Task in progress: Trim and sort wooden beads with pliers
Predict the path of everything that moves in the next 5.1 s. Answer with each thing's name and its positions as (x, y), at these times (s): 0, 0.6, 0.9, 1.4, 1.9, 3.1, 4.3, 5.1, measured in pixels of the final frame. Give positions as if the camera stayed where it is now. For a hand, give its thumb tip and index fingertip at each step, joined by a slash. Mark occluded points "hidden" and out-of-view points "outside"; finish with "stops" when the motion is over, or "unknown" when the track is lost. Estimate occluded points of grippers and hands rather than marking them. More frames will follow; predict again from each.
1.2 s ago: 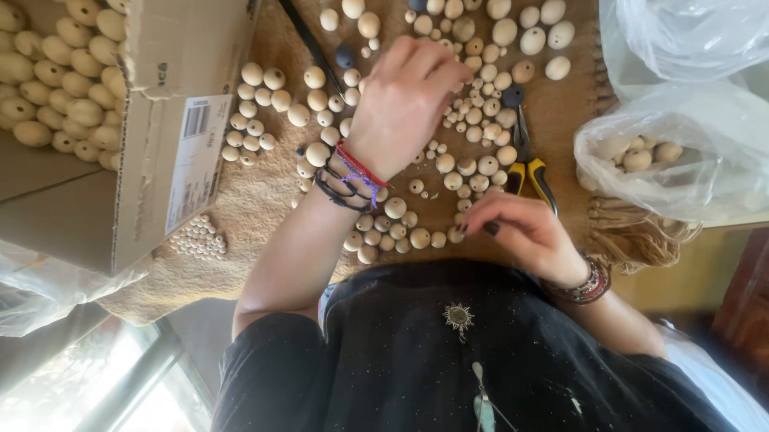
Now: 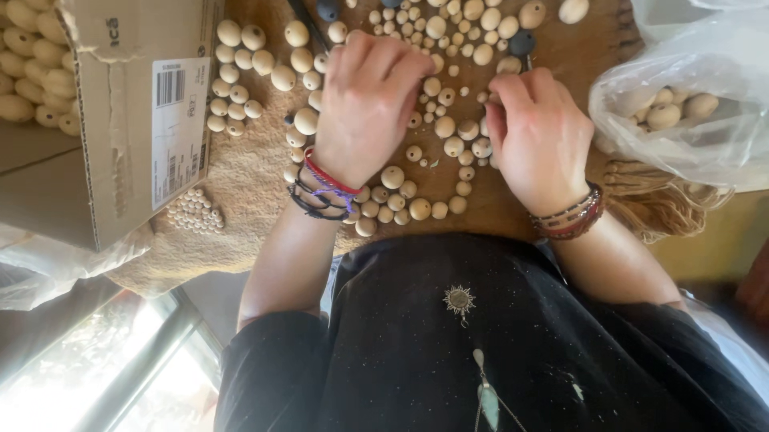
round wooden bead: hidden (497, 136) (495, 156) (512, 159) (723, 166) hidden hidden hidden
round wooden bead: hidden (440, 122) (446, 162) (448, 161) (622, 142) hidden hidden hidden
large oval wooden bead: (573, 10) (573, 10) (573, 10) (573, 10) (573, 10) (573, 10) (396, 127) (395, 132)
left hand: (414, 66)/(427, 63) (446, 121)/(440, 115) (453, 172)/(446, 135) (436, 174)/(454, 143) (611, 149)/(636, 129) outside (381, 144)/(415, 94) (369, 145)/(411, 93)
right hand: (497, 104)/(499, 90) (503, 140)/(516, 117) (499, 163)/(516, 129) (528, 165)/(508, 145) (721, 165)/outside (539, 135)/(530, 130) (478, 160)/(472, 122) (466, 163)/(473, 133)

